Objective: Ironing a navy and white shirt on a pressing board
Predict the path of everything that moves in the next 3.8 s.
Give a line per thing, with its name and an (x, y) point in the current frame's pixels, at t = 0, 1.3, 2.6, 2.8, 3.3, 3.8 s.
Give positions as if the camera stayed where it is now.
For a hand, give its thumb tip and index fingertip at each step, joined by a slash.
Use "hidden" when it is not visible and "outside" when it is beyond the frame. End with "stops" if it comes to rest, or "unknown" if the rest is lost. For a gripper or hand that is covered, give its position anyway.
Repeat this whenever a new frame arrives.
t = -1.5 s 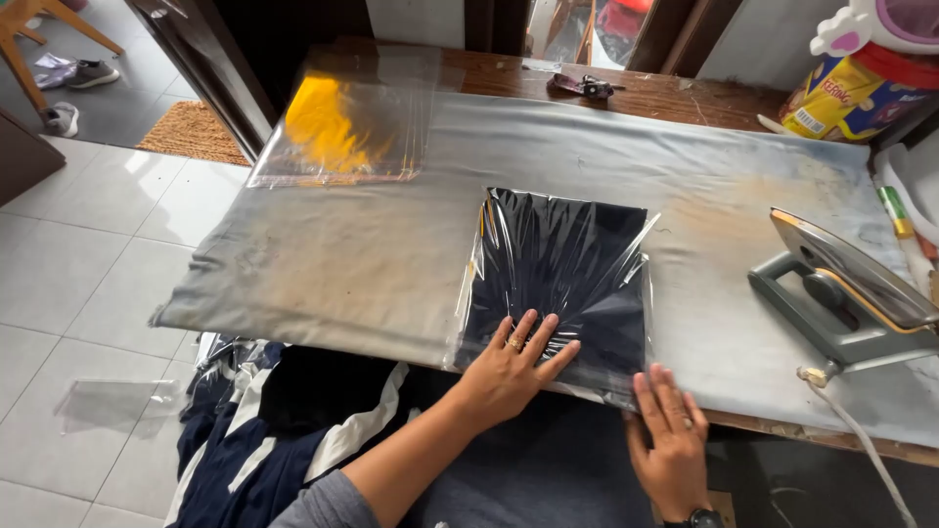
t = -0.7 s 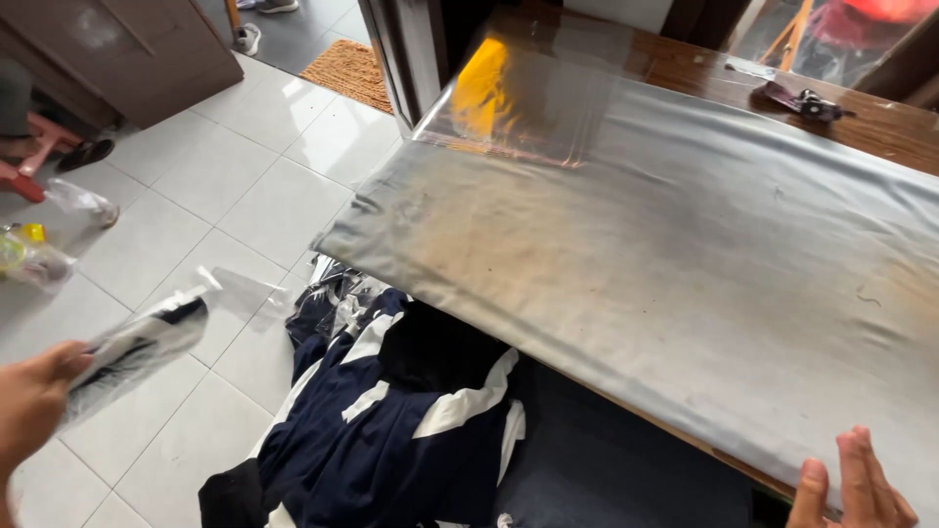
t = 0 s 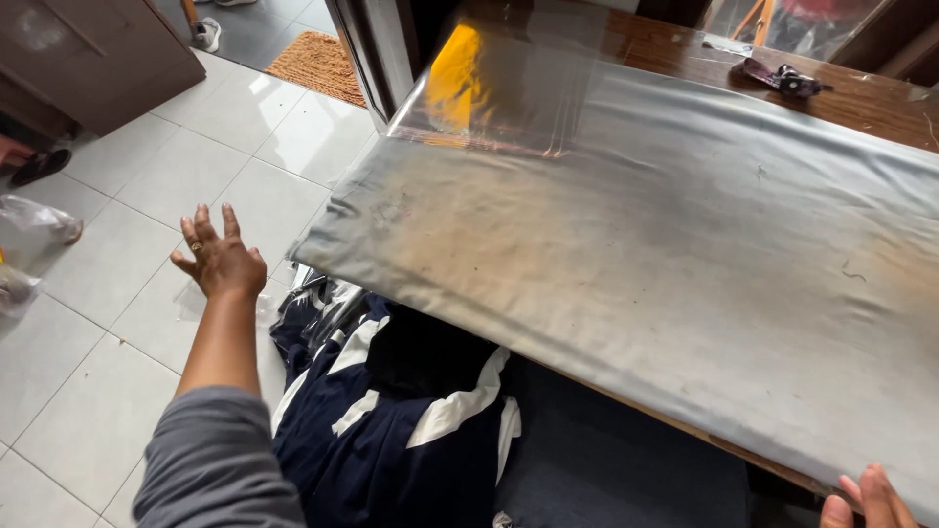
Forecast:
navy and white shirt: (389, 447) (646, 327) (681, 406) (656, 393) (627, 378) (641, 381)
left hand: (249, 255)/(227, 209) (775, 241)/(743, 235) (505, 223)/(554, 146) (530, 244)/(561, 197) (507, 249)/(525, 240) (536, 306)/(541, 294)

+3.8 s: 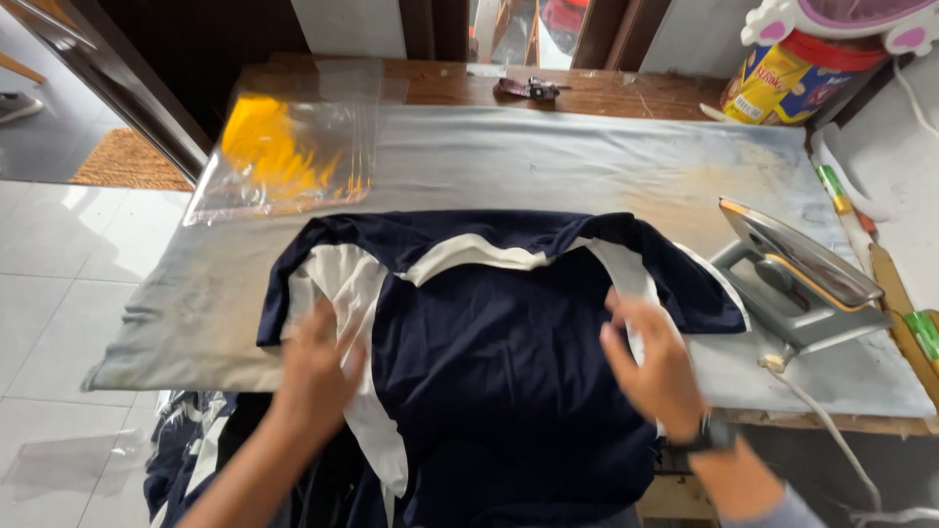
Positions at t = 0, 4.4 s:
navy and white shirt: (506, 374) (518, 329)
left hand: (367, 346)/(368, 333) outside/(332, 518)
right hand: (605, 334)/(610, 316) outside

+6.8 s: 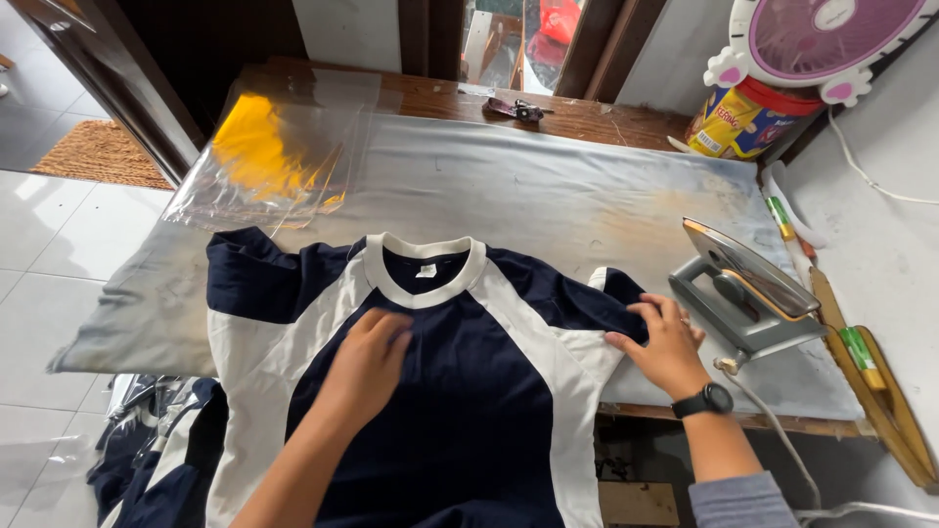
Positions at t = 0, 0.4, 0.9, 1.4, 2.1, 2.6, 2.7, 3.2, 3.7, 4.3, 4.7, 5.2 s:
left hand: (404, 337)/(408, 324) (485, 273)/(462, 242) (478, 277)/(474, 244) (480, 277)/(478, 245) (479, 281)/(483, 255) (479, 281)/(483, 257) (478, 281)/(482, 257) (479, 282)/(483, 258) (481, 278)/(485, 253) (482, 289)/(497, 257) (481, 288)/(494, 252) (482, 291)/(491, 250)
right hand: (610, 334)/(632, 309) (638, 299)/(652, 292) (588, 319)/(592, 316) (591, 318)/(592, 313) (622, 310)/(619, 313) (586, 324)/(583, 324) (557, 334)/(561, 328) (647, 334)/(639, 339) outside (660, 383)/(679, 391) (729, 364)/(728, 362) (681, 338)/(705, 300)

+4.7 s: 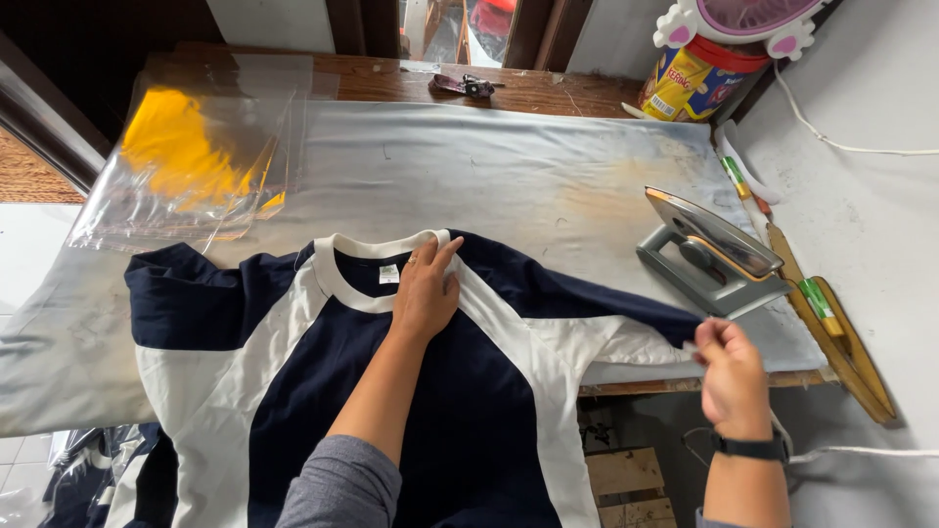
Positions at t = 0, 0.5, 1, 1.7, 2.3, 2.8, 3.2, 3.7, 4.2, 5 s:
grey electric iron: (710, 257) (710, 257) (710, 257) (710, 257) (710, 257) (710, 257) (710, 257) (710, 257) (710, 257) (623, 291)
left hand: (448, 279)/(458, 239) (450, 282)/(454, 238) (450, 283)/(453, 241) (456, 288)/(456, 244) (444, 284)/(448, 240) (455, 278)/(446, 244) (452, 271)/(446, 240) (445, 269)/(439, 235) stops
right hand: (703, 327)/(702, 326) (655, 307)/(675, 266) (691, 344)/(673, 281) (679, 374)/(676, 286) (661, 347)/(690, 271) (580, 313)/(589, 277) (565, 261)/(565, 254) (576, 296)/(586, 281) (697, 306)/(687, 272) (592, 288)/(646, 280)

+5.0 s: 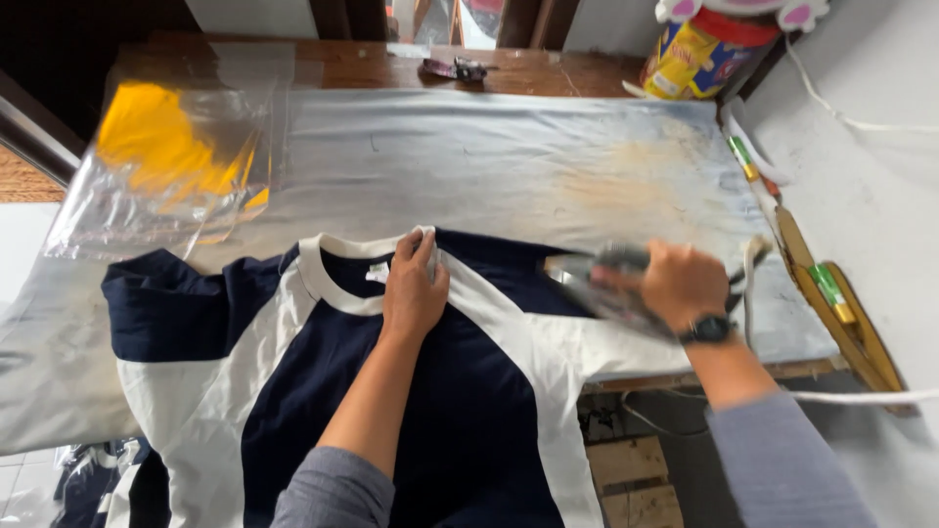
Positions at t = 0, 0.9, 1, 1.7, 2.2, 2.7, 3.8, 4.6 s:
grey electric iron: (628, 290) (529, 281) (517, 277) (683, 300) (682, 315) (638, 295) (563, 302) (634, 321)
left hand: (436, 272)/(430, 235) (421, 274)/(427, 240) stops
right hand: (595, 289)/(651, 279) (482, 250)/(541, 256) (476, 244)/(530, 253) (657, 258)/(709, 294) (658, 284)/(708, 305) (616, 295)/(660, 273) (521, 270)/(570, 274) (590, 289)/(647, 300)

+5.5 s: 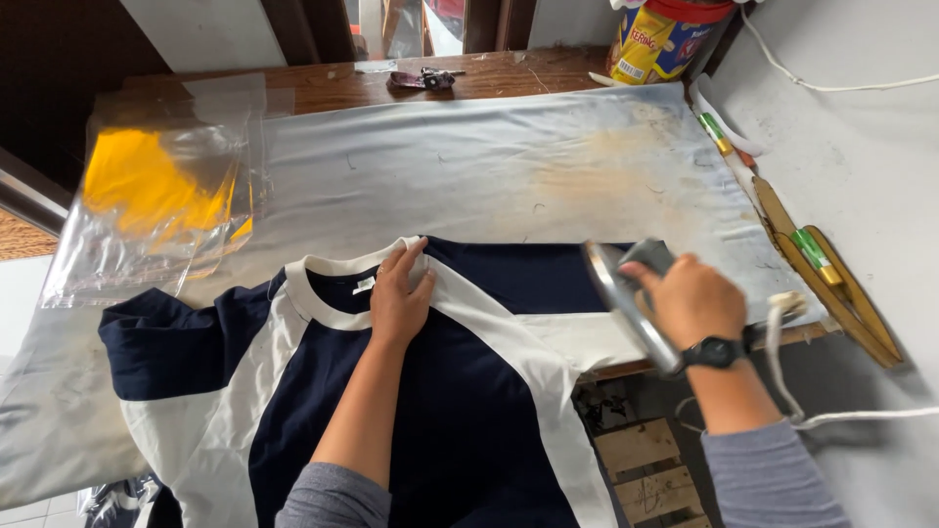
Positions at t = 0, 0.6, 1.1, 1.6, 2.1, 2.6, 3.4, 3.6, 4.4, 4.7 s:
navy and white shirt: (389, 452) (389, 452) (389, 452) (389, 452) (404, 454) (605, 452) (561, 449) (554, 449) (543, 406) (548, 410)
grey electric iron: (646, 305) (566, 324) (528, 295) (670, 208) (678, 209) stops
left hand: (427, 275)/(424, 240) (420, 273)/(409, 242) (411, 280)/(413, 253) (338, 295)/(336, 264) (183, 344)/(178, 333) (371, 265)/(359, 250) (392, 326)/(372, 285) (365, 339)/(359, 287) (357, 263)/(344, 219) (368, 269)/(345, 248)
right hand: (616, 267)/(673, 289) (522, 301)/(579, 303) (482, 270)/(537, 268) (631, 175)/(688, 170) (571, 250)/(583, 251) unknown

